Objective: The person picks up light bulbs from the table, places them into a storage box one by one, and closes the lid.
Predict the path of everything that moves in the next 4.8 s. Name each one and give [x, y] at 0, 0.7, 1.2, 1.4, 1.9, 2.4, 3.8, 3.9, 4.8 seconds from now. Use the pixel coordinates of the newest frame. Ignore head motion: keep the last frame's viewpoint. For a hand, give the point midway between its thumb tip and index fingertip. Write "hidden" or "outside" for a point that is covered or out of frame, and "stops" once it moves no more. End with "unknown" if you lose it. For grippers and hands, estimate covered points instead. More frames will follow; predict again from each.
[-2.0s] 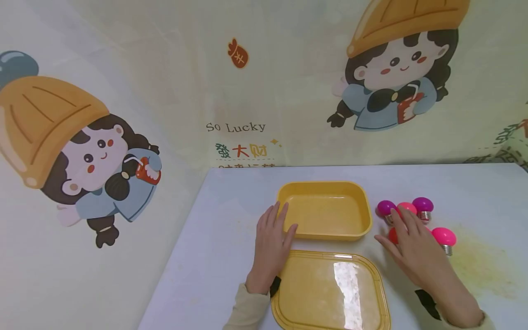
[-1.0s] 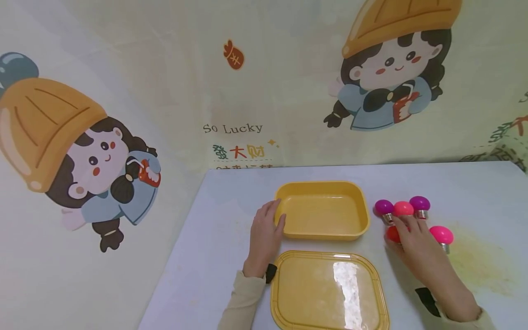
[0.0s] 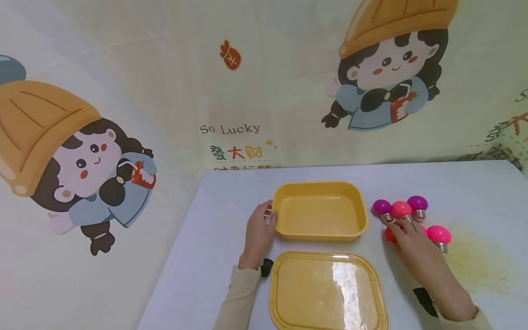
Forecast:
red light bulb: [390, 235] [390, 235] [389, 234] [388, 232] [388, 227] [385, 220] [355, 203] [354, 202] [329, 198]
right hand: [390, 238] [389, 238] [388, 239] [388, 237] [387, 231] [387, 225] [358, 207] [356, 206] [329, 200]

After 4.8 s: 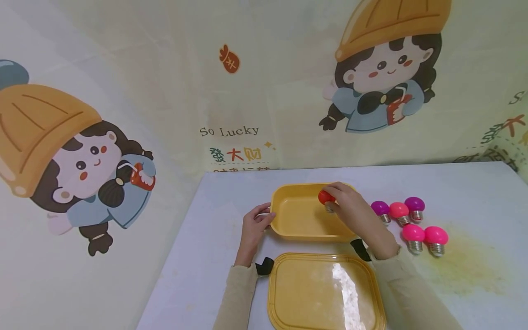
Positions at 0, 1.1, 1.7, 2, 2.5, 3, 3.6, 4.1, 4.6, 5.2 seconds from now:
red light bulb: [327, 199] [307, 200] [297, 201] [294, 201] [290, 202] [289, 204] [285, 206] stops
right hand: [326, 201] [307, 203] [296, 203] [292, 201] [288, 202] [286, 202] [286, 200] [292, 199] [303, 201] [321, 203]

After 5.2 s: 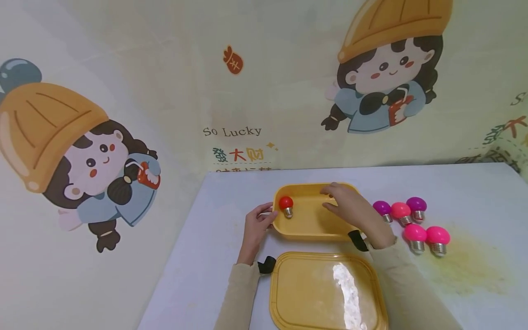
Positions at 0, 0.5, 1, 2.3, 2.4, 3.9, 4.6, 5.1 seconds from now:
purple light bulb: [383, 210] [383, 210] hidden [381, 210] [381, 210] [372, 198] [345, 195] [330, 196]
right hand: [323, 202] [341, 203] [360, 203] [378, 211] [378, 211] [371, 199] [344, 197] [328, 198]

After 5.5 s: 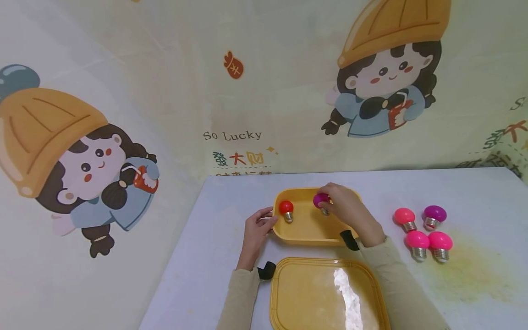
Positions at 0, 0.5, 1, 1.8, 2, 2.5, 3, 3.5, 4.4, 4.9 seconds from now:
purple light bulb: [322, 202] [313, 203] [305, 205] stops
right hand: [320, 204] [310, 205] [302, 205] [299, 205] [299, 203] [309, 201] [322, 202] [336, 204] [372, 207] [387, 211]

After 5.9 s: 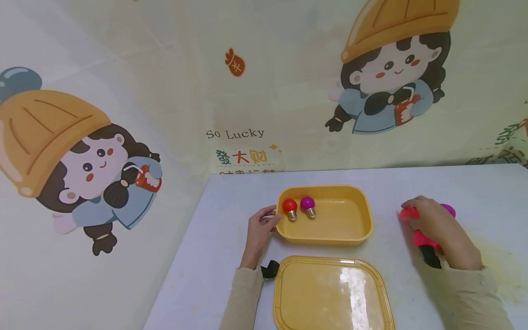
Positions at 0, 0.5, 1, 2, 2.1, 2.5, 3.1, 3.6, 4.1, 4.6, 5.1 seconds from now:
coral pink light bulb: [409, 215] [408, 216] [403, 209] [377, 200] [374, 199] [363, 196] [345, 198] [335, 199] [327, 200] [322, 201] [319, 205]
right hand: [410, 219] [411, 219] [402, 210] [376, 200] [373, 199] [360, 197] [343, 197] [332, 199] [325, 200] [319, 201] [316, 203]

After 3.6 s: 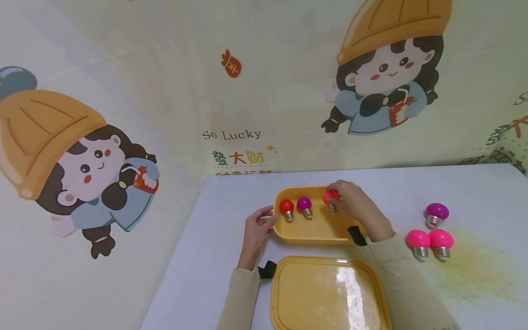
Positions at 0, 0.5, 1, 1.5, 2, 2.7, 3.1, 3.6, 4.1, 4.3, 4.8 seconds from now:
coral pink light bulb: [332, 200] [324, 201] [319, 202] [316, 205] stops
right hand: [329, 200] [322, 200] [315, 202] [313, 204] [314, 201] [327, 201] [336, 203] [347, 204] [363, 207] [370, 206] [389, 205]

